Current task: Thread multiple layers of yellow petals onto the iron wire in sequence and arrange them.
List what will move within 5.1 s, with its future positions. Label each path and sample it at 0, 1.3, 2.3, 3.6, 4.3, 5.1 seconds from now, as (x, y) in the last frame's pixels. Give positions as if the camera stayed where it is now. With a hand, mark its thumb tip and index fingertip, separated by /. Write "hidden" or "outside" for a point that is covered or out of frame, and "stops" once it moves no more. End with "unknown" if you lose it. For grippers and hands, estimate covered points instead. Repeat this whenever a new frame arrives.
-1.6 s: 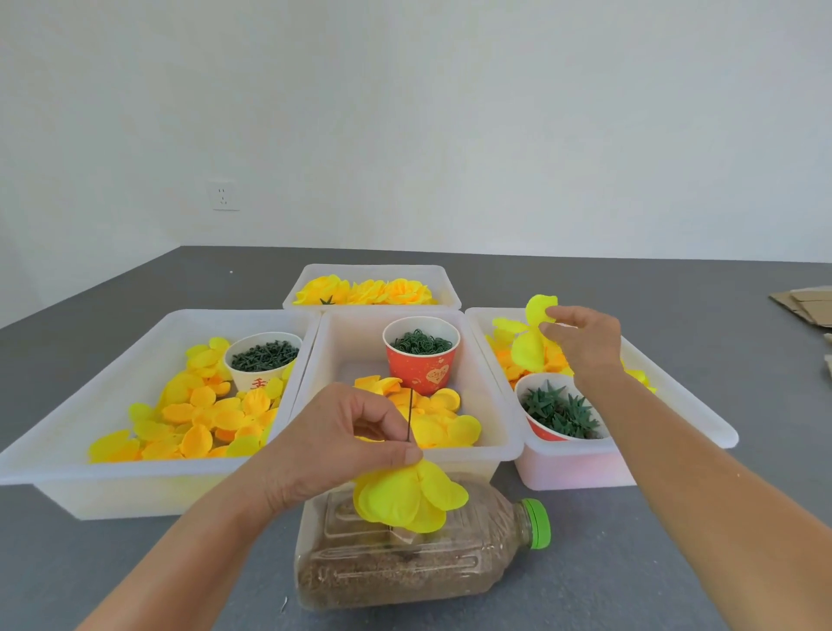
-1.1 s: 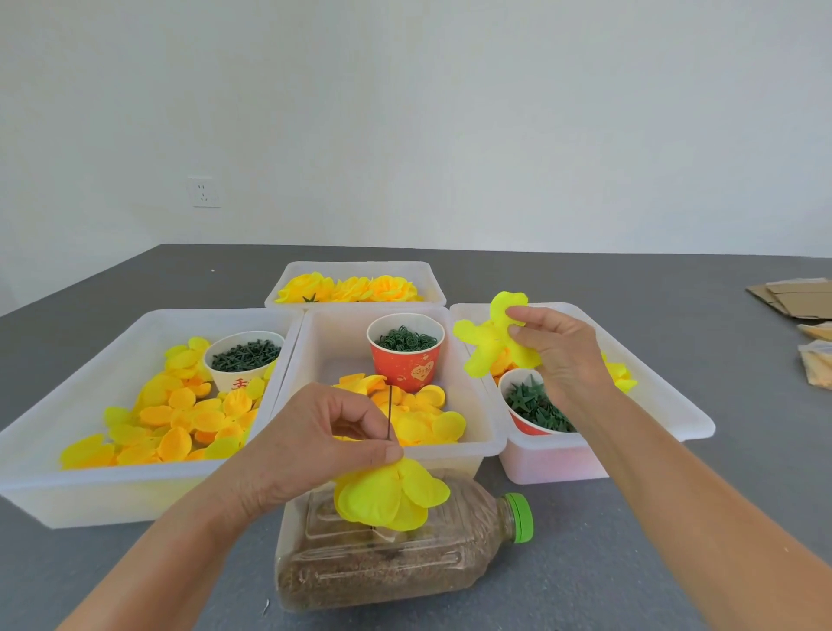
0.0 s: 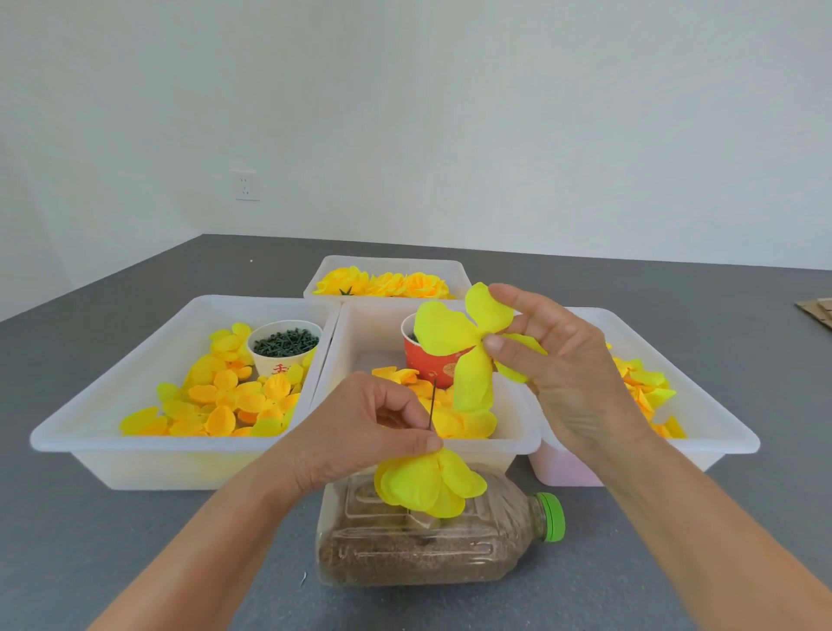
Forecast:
yellow rounded four-petal layer: (477, 342) (437, 379) (440, 397) (429, 447) (429, 456) (431, 466)
left hand: (440, 444)/(431, 447) (430, 440)/(428, 421) (422, 380)/(413, 371) (420, 422)/(413, 411) (420, 428)/(408, 424) (446, 448)/(440, 438)
right hand: (480, 346)/(485, 289) (441, 363)/(424, 329) (435, 380)/(412, 352) (433, 436)/(410, 399) (432, 451)/(413, 411) (431, 456)/(413, 418)

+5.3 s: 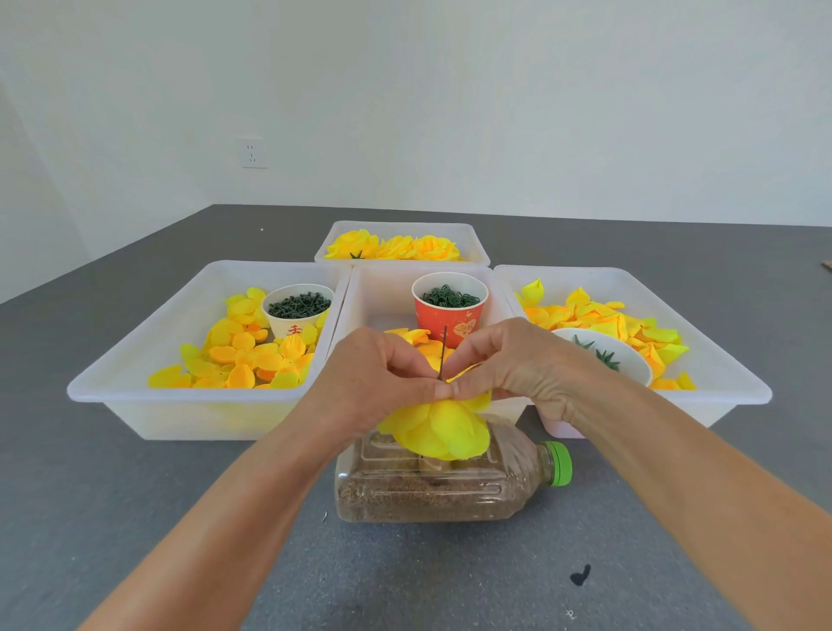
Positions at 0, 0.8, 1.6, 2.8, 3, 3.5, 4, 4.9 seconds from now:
yellow pointed four-petal layer: hidden hidden hidden hidden hidden hidden (544, 300) (466, 295)
left hand: (451, 392)/(443, 385) (448, 399)/(433, 396) (451, 396)/(440, 393) (450, 394)/(439, 393) (450, 394)/(438, 393) (450, 392)/(436, 393) (450, 392)/(441, 390) (431, 272)/(432, 274)
right hand: (440, 398)/(438, 376) (439, 397)/(444, 386) (541, 331)/(541, 316) (547, 340)/(531, 340) (538, 339)/(526, 335) (542, 341)/(533, 331) (558, 293)/(552, 292) (475, 285)/(474, 238)

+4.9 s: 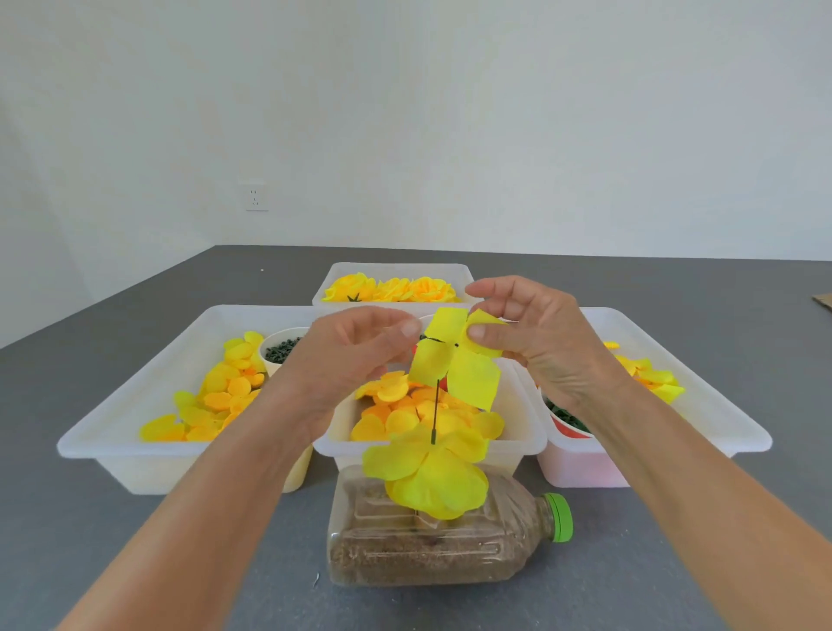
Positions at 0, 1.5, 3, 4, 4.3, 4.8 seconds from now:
yellow pointed four-petal layer: (458, 349) (435, 354) (434, 362) (439, 378) stops
left hand: (422, 330)/(424, 327) (413, 353)/(425, 334) (423, 357)/(425, 338) (437, 373)/(438, 356) (434, 368)/(437, 351) (436, 364)/(441, 349)
right hand: (466, 337)/(464, 292) (439, 342)/(434, 342) (436, 354)/(435, 342) (434, 368)/(440, 363) stops

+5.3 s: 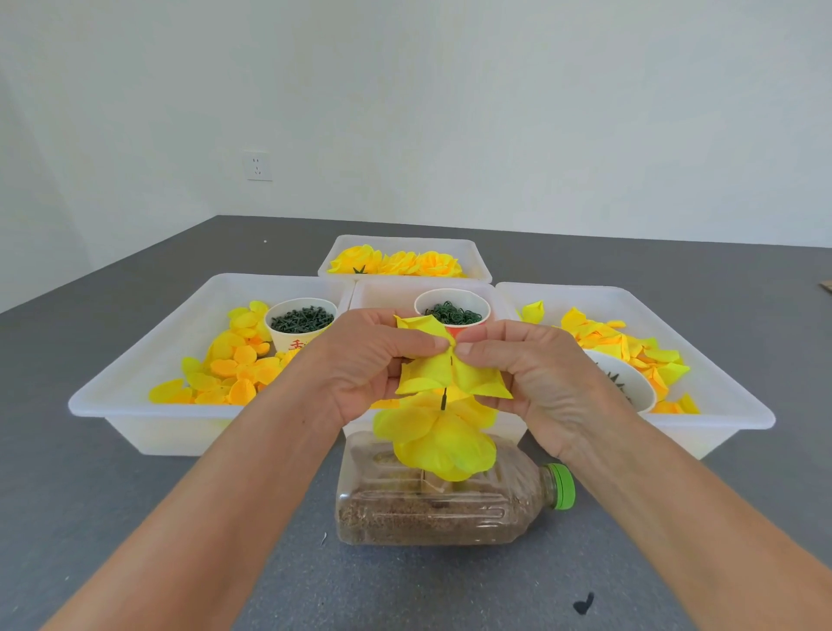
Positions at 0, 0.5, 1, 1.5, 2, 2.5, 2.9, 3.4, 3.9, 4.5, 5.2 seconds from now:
yellow pointed four-petal layer: (451, 358) (450, 357) (448, 360) (445, 366) (451, 357) (447, 360) (445, 367) (445, 375) (448, 387) (446, 407) (445, 419)
left hand: (453, 355)/(456, 334) (448, 348)/(448, 330) (449, 342)/(445, 332) (452, 343)/(454, 328) (452, 346)/(455, 322) (452, 343)/(451, 330) (447, 359)/(453, 332) (442, 365)/(446, 343) (441, 379)/(442, 348) (439, 397)/(440, 365) (436, 408)/(434, 372)
right hand: (448, 350)/(453, 340) (446, 351)/(452, 343) (446, 341)/(449, 338) (444, 338)/(442, 342) (442, 331)/(438, 320) (445, 352)/(443, 334) (446, 361)/(437, 346) (445, 370)/(437, 353) (445, 375)/(443, 352) (443, 394)/(447, 363) (439, 415)/(445, 370)

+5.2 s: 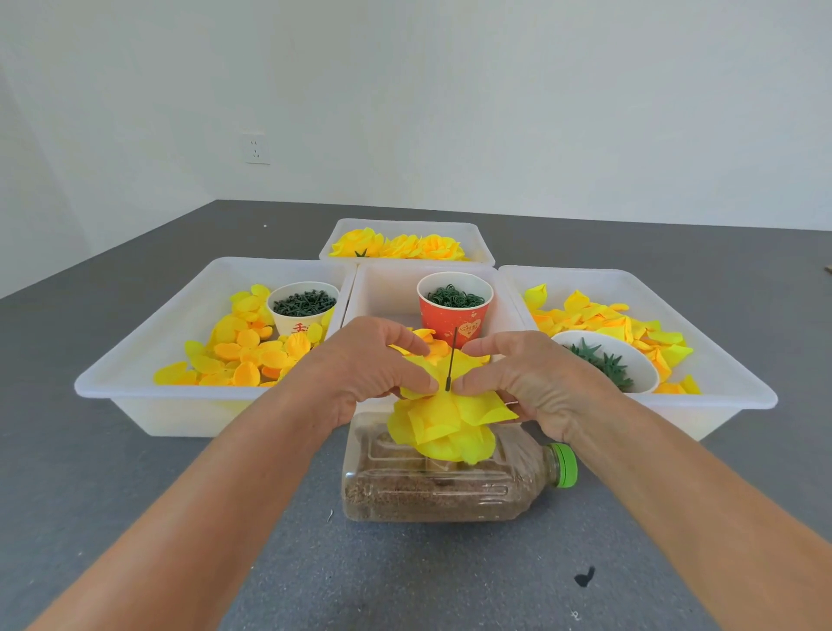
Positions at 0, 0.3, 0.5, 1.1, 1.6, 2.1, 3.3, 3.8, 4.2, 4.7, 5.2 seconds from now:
left hand: (440, 388)/(438, 352) (438, 397)/(438, 357) (438, 397)/(444, 354) (464, 398)/(456, 384) (457, 398)/(447, 390) (456, 400)/(450, 392) (464, 396)/(456, 389) stops
right hand: (443, 395)/(450, 351) (441, 395)/(451, 348) (440, 392)/(454, 344) (446, 395)/(462, 357) (452, 402)/(460, 368) (596, 307)/(590, 300) (608, 322)/(596, 322) (602, 314)/(604, 326) (592, 312)/(594, 325) (600, 274)/(589, 267) (582, 289)/(587, 298)

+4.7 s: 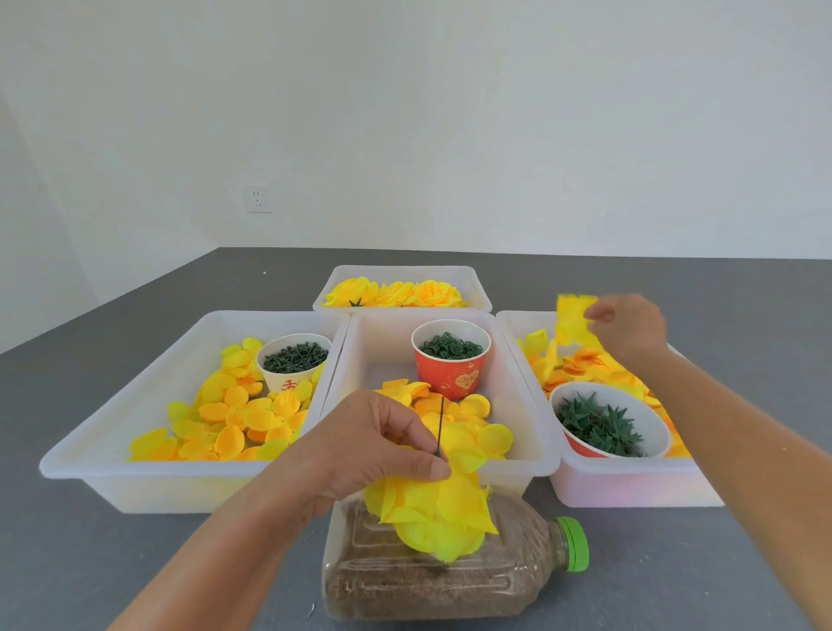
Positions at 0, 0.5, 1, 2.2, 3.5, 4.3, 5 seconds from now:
yellow pointed four-petal layer: hidden hidden hidden hidden (515, 335) (450, 357) (440, 365)
left hand: (456, 482)/(445, 470) (456, 485)/(448, 472) (453, 482)/(449, 471) (453, 479)/(446, 461) (449, 479)/(443, 452) (419, 368)/(423, 353) (434, 369)/(429, 337)
right hand: (601, 321)/(589, 314) (583, 337)/(590, 347) (565, 340)/(573, 340) (511, 360)/(516, 364) (511, 350)/(494, 336) (449, 359)/(446, 351) (478, 354)/(460, 325)

